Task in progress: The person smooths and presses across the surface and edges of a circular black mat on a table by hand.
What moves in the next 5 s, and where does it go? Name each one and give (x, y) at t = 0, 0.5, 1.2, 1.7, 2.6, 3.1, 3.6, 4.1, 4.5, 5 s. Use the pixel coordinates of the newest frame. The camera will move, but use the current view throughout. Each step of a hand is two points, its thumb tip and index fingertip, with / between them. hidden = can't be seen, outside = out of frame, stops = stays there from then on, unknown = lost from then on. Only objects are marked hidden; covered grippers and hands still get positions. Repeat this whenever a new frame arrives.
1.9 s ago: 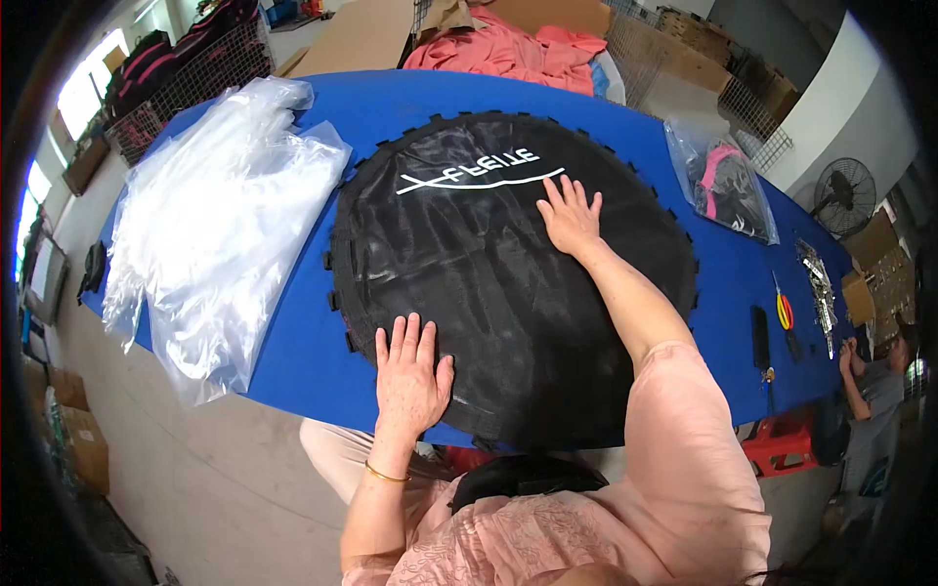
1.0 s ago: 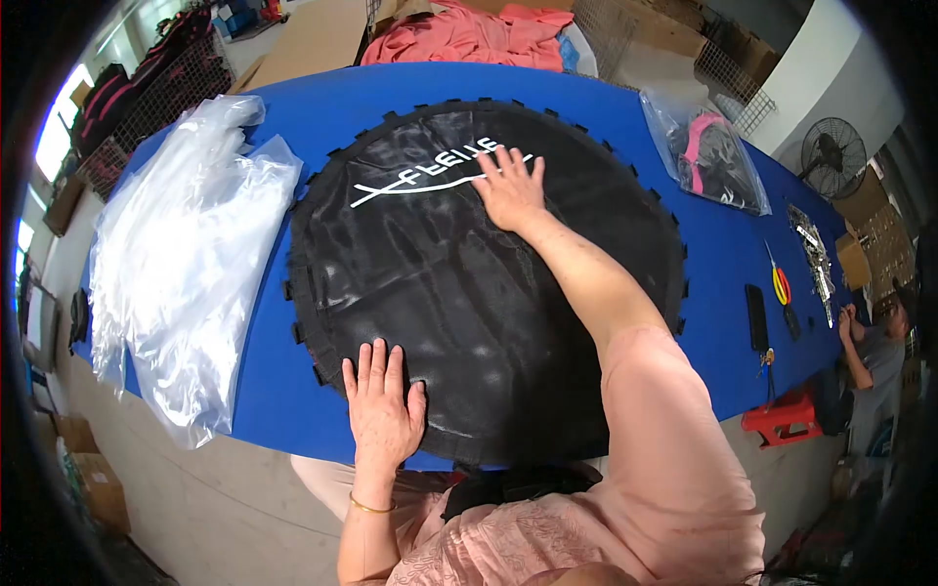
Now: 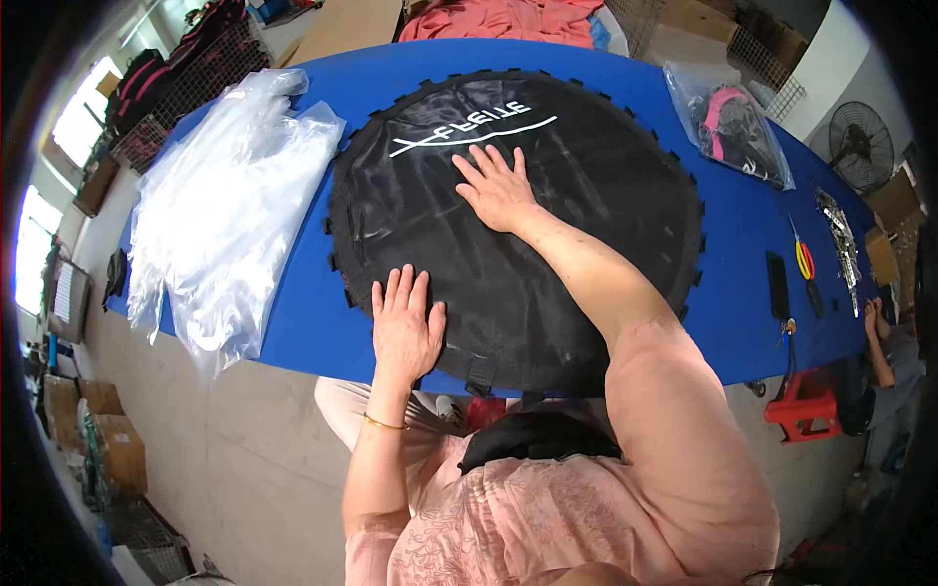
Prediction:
right hand: (461, 188)/(459, 156) (468, 247)/(455, 210) (461, 184)/(460, 152) (497, 166)/(497, 136) (520, 190)/(518, 158) unknown

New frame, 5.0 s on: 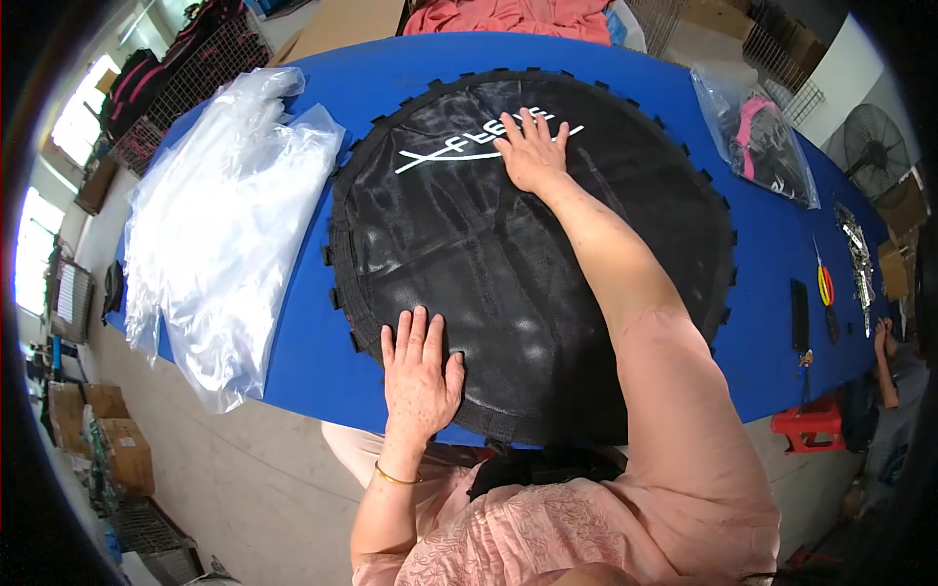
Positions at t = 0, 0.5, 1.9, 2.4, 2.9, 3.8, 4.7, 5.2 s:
round black mat with white logo: (528, 243) (538, 249) (533, 242) (540, 243) (552, 251) (555, 257) (548, 245) (551, 252)
left hand: (455, 357)/(435, 318) (454, 354)/(435, 318) (454, 355)/(436, 318) (455, 356)/(436, 318) (453, 353)/(435, 317) (404, 343)/(384, 310) (417, 339)/(391, 307) (414, 338)/(390, 307)

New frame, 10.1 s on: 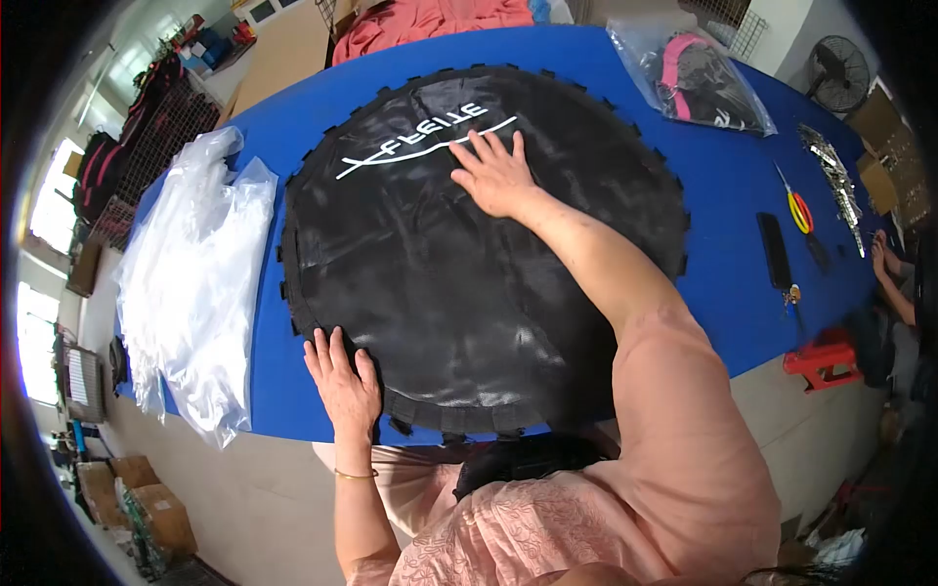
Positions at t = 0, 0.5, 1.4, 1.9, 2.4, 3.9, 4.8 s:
right hand: (456, 175)/(456, 142) (507, 256)/(497, 214) (498, 135)/(499, 107) (513, 177)/(512, 143) (590, 211)/(590, 175) (391, 230)/(389, 191) (483, 122)/(491, 95)

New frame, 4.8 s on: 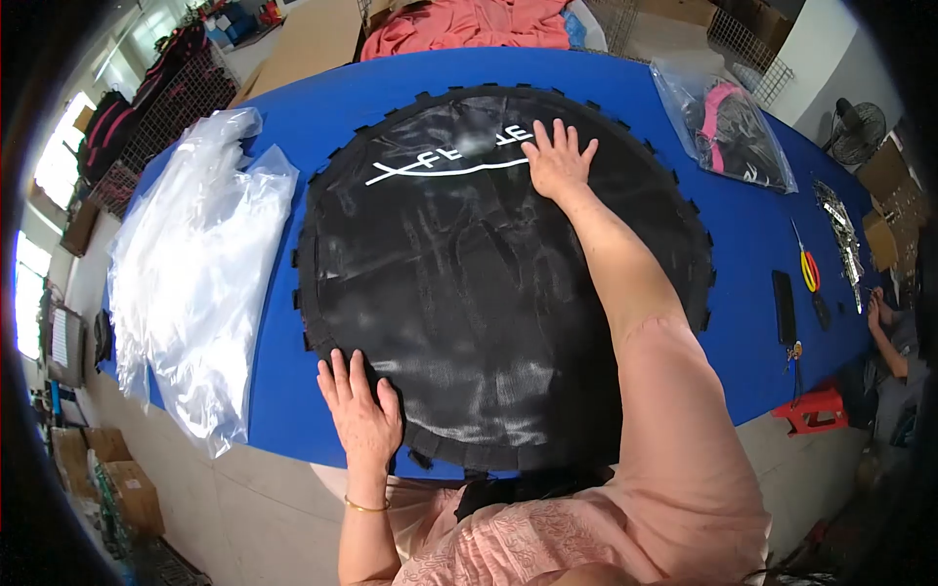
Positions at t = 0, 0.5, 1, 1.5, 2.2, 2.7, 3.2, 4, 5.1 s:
round black mat with white logo: (501, 264) (506, 264) (505, 265) (507, 267) (501, 268) (507, 269) (504, 265) (504, 270) (510, 283)
right hand: (526, 148)/(538, 120) (484, 173)/(496, 144) (523, 230)/(527, 192) (570, 194)/(578, 164) (490, 159)/(496, 131) (422, 232)/(423, 193) (435, 229)/(437, 192) (475, 170)/(480, 141) (564, 364)/(566, 318)

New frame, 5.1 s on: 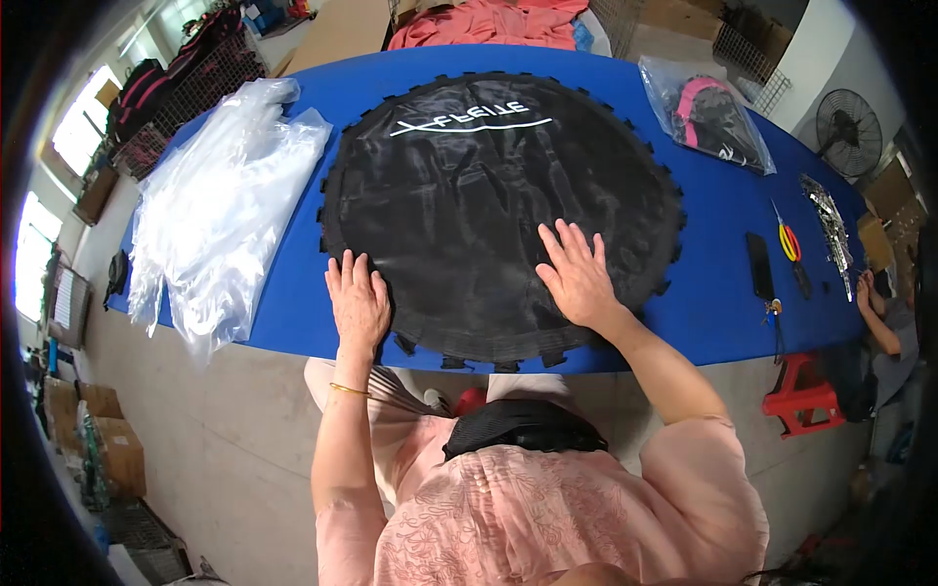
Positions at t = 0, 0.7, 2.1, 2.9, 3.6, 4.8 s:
left hand: (374, 275)/(362, 254) outside/(378, 566) outside/(381, 581) (365, 342)/(385, 337) (341, 326)/(373, 347) outside
right hand: (541, 271)/(542, 231) (550, 257)/(560, 220) stops

